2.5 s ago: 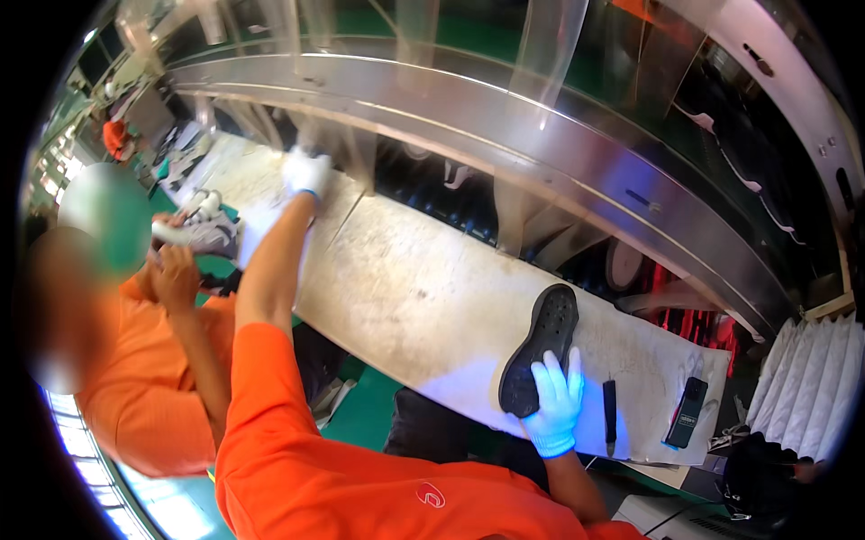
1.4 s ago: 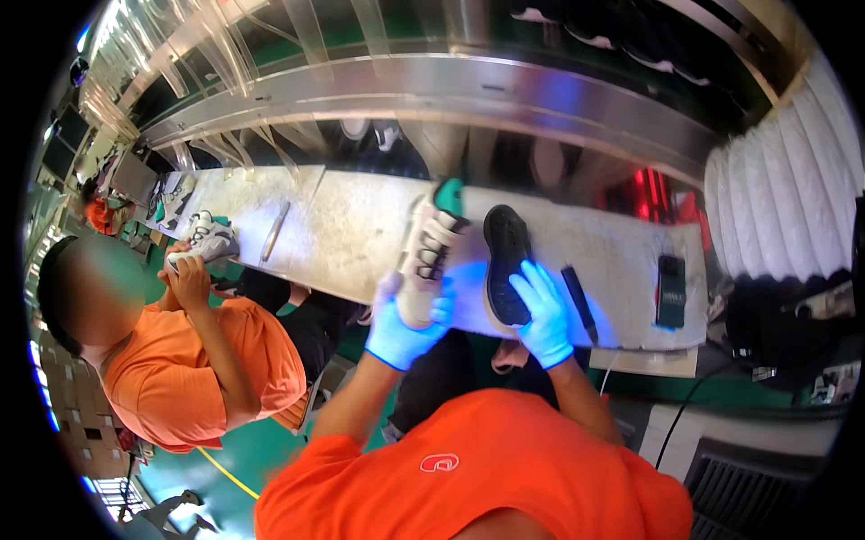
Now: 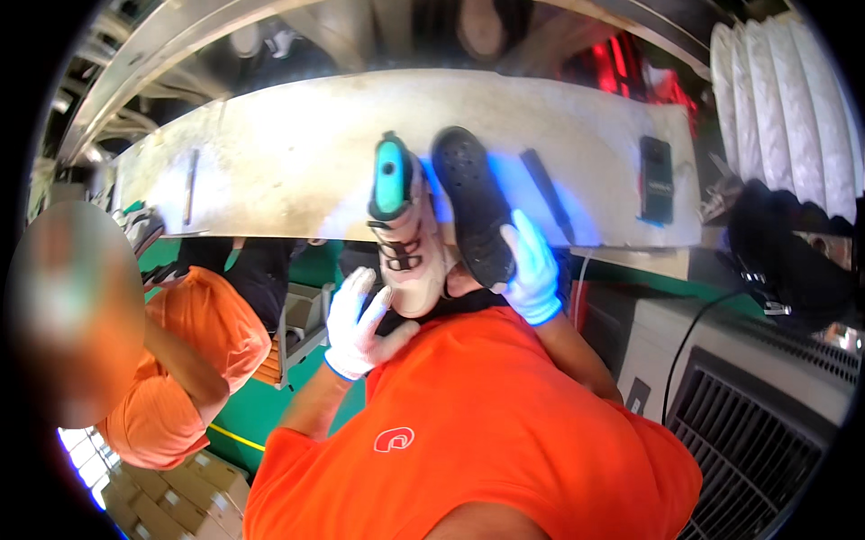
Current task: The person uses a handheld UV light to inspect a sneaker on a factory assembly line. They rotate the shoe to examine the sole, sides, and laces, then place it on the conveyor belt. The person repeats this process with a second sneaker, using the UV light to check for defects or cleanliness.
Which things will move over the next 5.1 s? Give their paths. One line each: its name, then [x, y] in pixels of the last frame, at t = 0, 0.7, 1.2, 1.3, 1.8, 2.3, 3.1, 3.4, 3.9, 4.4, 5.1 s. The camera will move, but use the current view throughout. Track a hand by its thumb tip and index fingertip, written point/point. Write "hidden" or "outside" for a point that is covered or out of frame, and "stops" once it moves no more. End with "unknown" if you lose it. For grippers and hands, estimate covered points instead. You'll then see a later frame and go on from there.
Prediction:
white sneaker upper on green last: [403, 227] [434, 212] [357, 223] [354, 223] [349, 222] [419, 235] [412, 173] [406, 200] [389, 160] [390, 163] [386, 201]
black shoe sole: [473, 205] [531, 262] [536, 241] [541, 241] [534, 236] [540, 178] [261, 140] [270, 142] stops
black shoe sole with pink tread: hidden hidden hidden hidden hidden hidden hidden hidden hidden [489, 111] [477, 186]
left hand: [407, 323]/[389, 286] [432, 266]/[412, 237] [353, 278]/[314, 259] [352, 279]/[311, 258] [348, 278]/[306, 259] [421, 305]/[425, 300] [395, 283]/[400, 265] [413, 272]/[362, 218] [425, 191]/[351, 140] [421, 189]/[379, 153] [409, 283]/[397, 251]
right hand: [490, 262]/[505, 225] [535, 338]/[530, 340] [544, 308]/[535, 295] [552, 306]/[544, 294] [544, 303]/[541, 293] [543, 251]/[558, 238] [292, 207]/[258, 173] [422, 202]/[458, 155] outside [491, 243]/[481, 221] [495, 261]/[507, 230]

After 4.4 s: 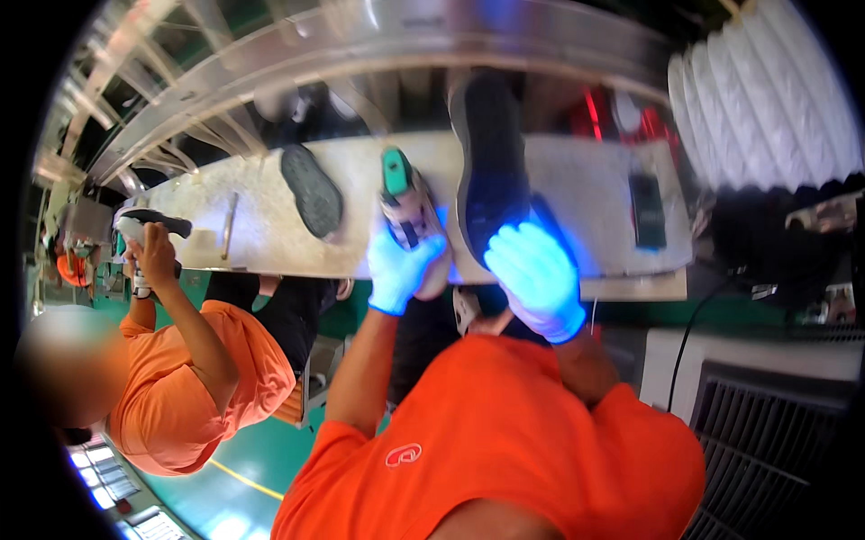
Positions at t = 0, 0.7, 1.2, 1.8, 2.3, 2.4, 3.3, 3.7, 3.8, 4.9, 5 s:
white sneaker upper on green last: [411, 216] [408, 250] [472, 244] [493, 253] [488, 267] [487, 266] [491, 265] [494, 253] [497, 248] [482, 235] [479, 236]
black shoe sole with pink tread: [491, 165] [486, 233] [527, 311] [518, 314] [502, 328] [501, 328] [498, 327] [487, 325] [486, 322] [467, 304] [464, 304]
left hand: [438, 238]/[401, 208] [430, 323]/[419, 292] [469, 269]/[460, 204] [493, 318]/[489, 300] [501, 346]/[473, 340] [499, 344]/[472, 340] [493, 348]/[474, 295] [475, 343]/[480, 290] [467, 330]/[472, 288] [465, 325]/[448, 268] [460, 326]/[445, 268]
right hand: [500, 275]/[491, 255] [507, 300]/[515, 269] [544, 313]/[547, 282] [531, 306]/[535, 281] [503, 336]/[516, 317] [502, 337]/[515, 318] [495, 341]/[529, 279] [485, 326]/[510, 272] [483, 327]/[506, 275] [456, 314]/[486, 255] [451, 316]/[480, 254]

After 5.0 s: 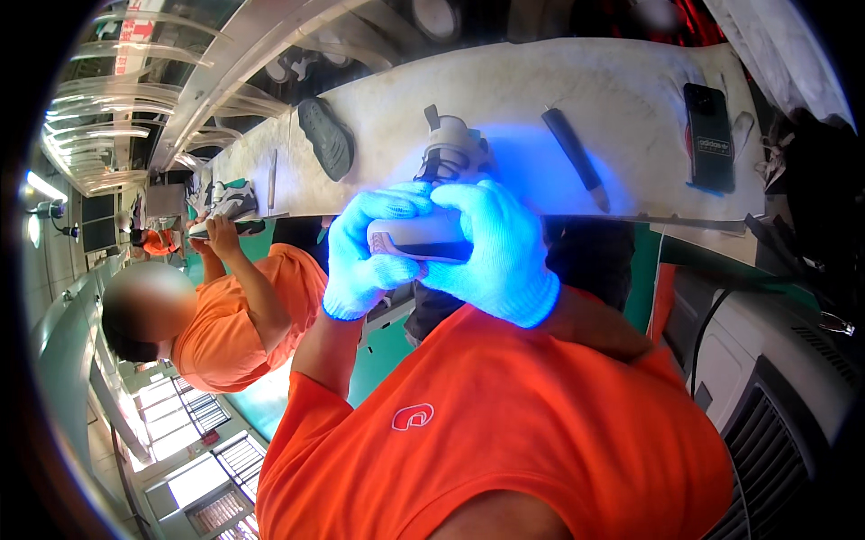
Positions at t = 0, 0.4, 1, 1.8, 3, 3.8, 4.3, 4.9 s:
white sneaker upper on green last: [446, 173] [439, 176] [445, 183] [431, 171] [413, 162] [434, 159] [427, 156] [421, 160]
black shoe sole with pink tread: [426, 251] [428, 250] [443, 247] [429, 227] [407, 210] [428, 210] [419, 207] [411, 209]
left hand: [414, 275]/[410, 211] [429, 258]/[404, 215] [419, 252]/[400, 209] [408, 234]/[379, 190] [381, 221]/[370, 169] [419, 215]/[392, 167] [404, 222]/[387, 172] [393, 204]/[389, 164]
right hand: [421, 260]/[436, 197] [404, 262]/[420, 194] [435, 261]/[455, 212] [424, 244]/[450, 202] [416, 226]/[434, 163] [435, 242]/[463, 212] [436, 220]/[460, 191] [422, 220]/[435, 174]

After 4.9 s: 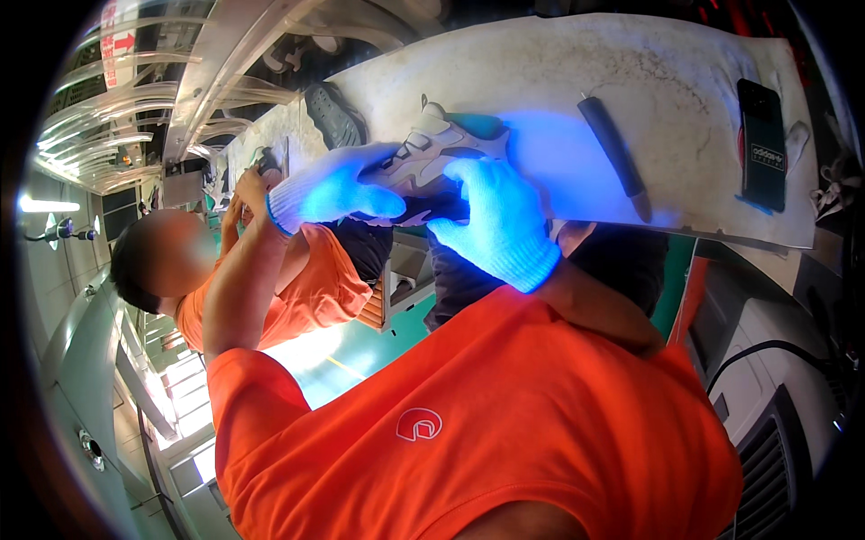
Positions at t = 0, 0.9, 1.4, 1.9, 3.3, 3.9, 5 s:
white sneaker upper on green last: [435, 154] [441, 145] [458, 152] [513, 167] [476, 224] [493, 210] [511, 143]
black shoe sole with pink tread: [426, 211] [433, 211] [452, 206] [548, 227] [477, 331] [487, 273] [563, 223]
left hand: [403, 209]/[401, 156] [450, 198]/[394, 150] [315, 210]/[414, 151] [534, 266]/[517, 231] [489, 344]/[463, 309] [503, 300]/[480, 238] [570, 239]/[546, 191]
right hand: [438, 221]/[451, 171] [436, 214]/[455, 164] [512, 241]/[534, 169] [545, 292]/[609, 203] [487, 331]/[476, 291] [492, 314]/[496, 257] [556, 247]/[570, 176]

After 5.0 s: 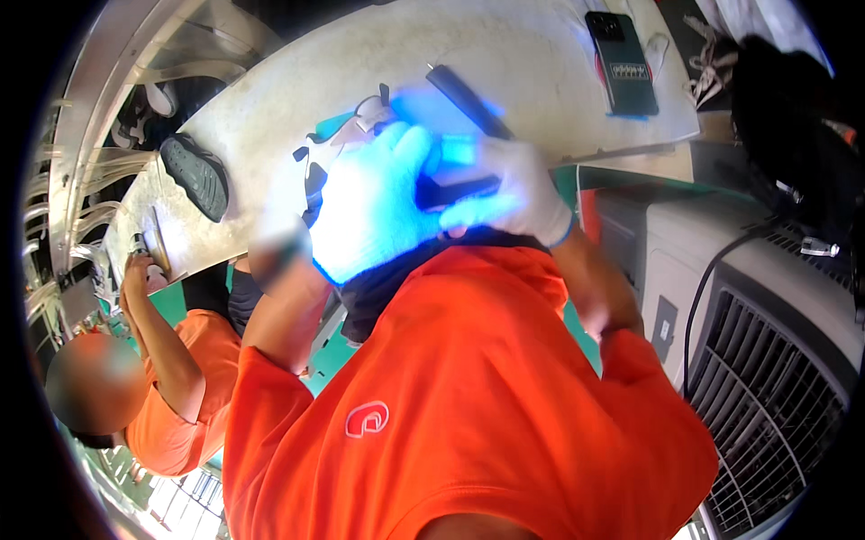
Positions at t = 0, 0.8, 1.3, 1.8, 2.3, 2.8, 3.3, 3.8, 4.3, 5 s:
white sneaker upper on green last: [372, 132] [378, 146] [362, 131] [385, 121] [339, 111] [291, 118] [283, 152] [310, 167] [316, 180] [401, 141]
black shoe sole with pink tread: [446, 193] [411, 188] [412, 185] [416, 190] [370, 152] [361, 104] [353, 126] [400, 119] [384, 154] [452, 112]
left hand: [458, 206]/[420, 167] [394, 215]/[366, 188] [399, 216]/[371, 179] [389, 197]/[382, 161] [297, 180]/[288, 123] [313, 185]/[281, 104] [319, 208]/[280, 107] [328, 223]/[283, 119] [330, 229]/[296, 131] [394, 193]/[364, 122]
right hand: [447, 220]/[439, 147] [448, 208]/[436, 146] [422, 211]/[404, 138] [427, 142]/[427, 101] [411, 21]/[407, 64] [400, 120]/[369, 1] [404, 170]/[372, 19] [426, 209]/[388, 44] [386, 245]/[364, 62] [483, 133]/[438, 28]

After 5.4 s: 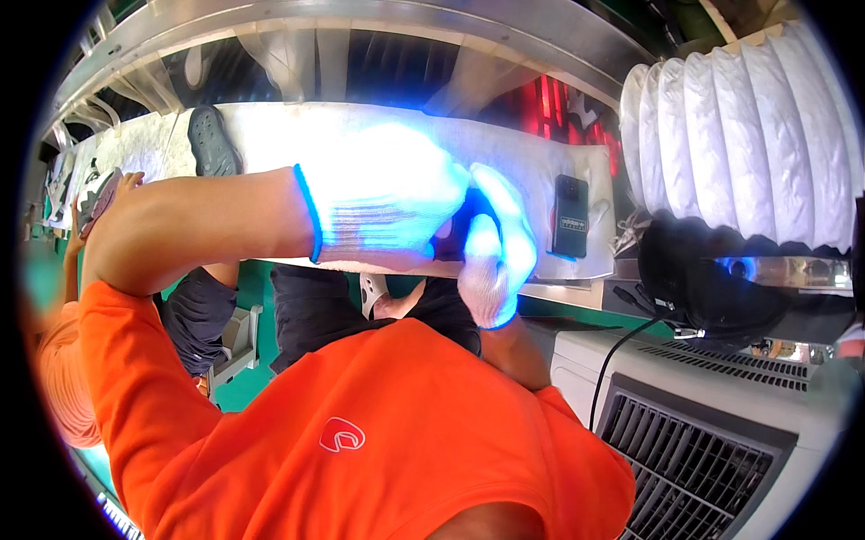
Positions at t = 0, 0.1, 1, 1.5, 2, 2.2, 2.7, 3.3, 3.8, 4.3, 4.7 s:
white sneaker upper on green last: [446, 232] [447, 242] [326, 217] [310, 228] [299, 225] [294, 230] [288, 237] [295, 223] [291, 237] [288, 235] [293, 218]
black shoe sole with pink tread: [468, 223] [472, 236] [338, 274] [319, 270] [304, 276] [303, 283] [310, 295] [318, 287] [303, 288] [301, 282] [305, 263]
black pen-shaped hand tool: [450, 202] [450, 202] [450, 202] [428, 193] [338, 220] [329, 236] [324, 259] [327, 254] [337, 250] [340, 246] [341, 230]
left hand: [434, 249]/[431, 216] [434, 269]/[439, 213] [347, 323]/[288, 190] [297, 317]/[267, 203] [307, 312]/[276, 202] [311, 314]/[279, 209] [330, 314]/[309, 225] [338, 310]/[318, 219] [321, 322]/[283, 231] [307, 319]/[267, 240] [306, 294]/[273, 215]
right hand: [475, 220]/[477, 177] [487, 235]/[482, 191] [436, 249]/[486, 198] [416, 202]/[422, 188] [400, 134]/[372, 163] [406, 143]/[365, 171] [396, 138]/[369, 190] [405, 129]/[378, 187] [397, 151]/[365, 185] [382, 150]/[363, 188] [359, 138]/[354, 172]

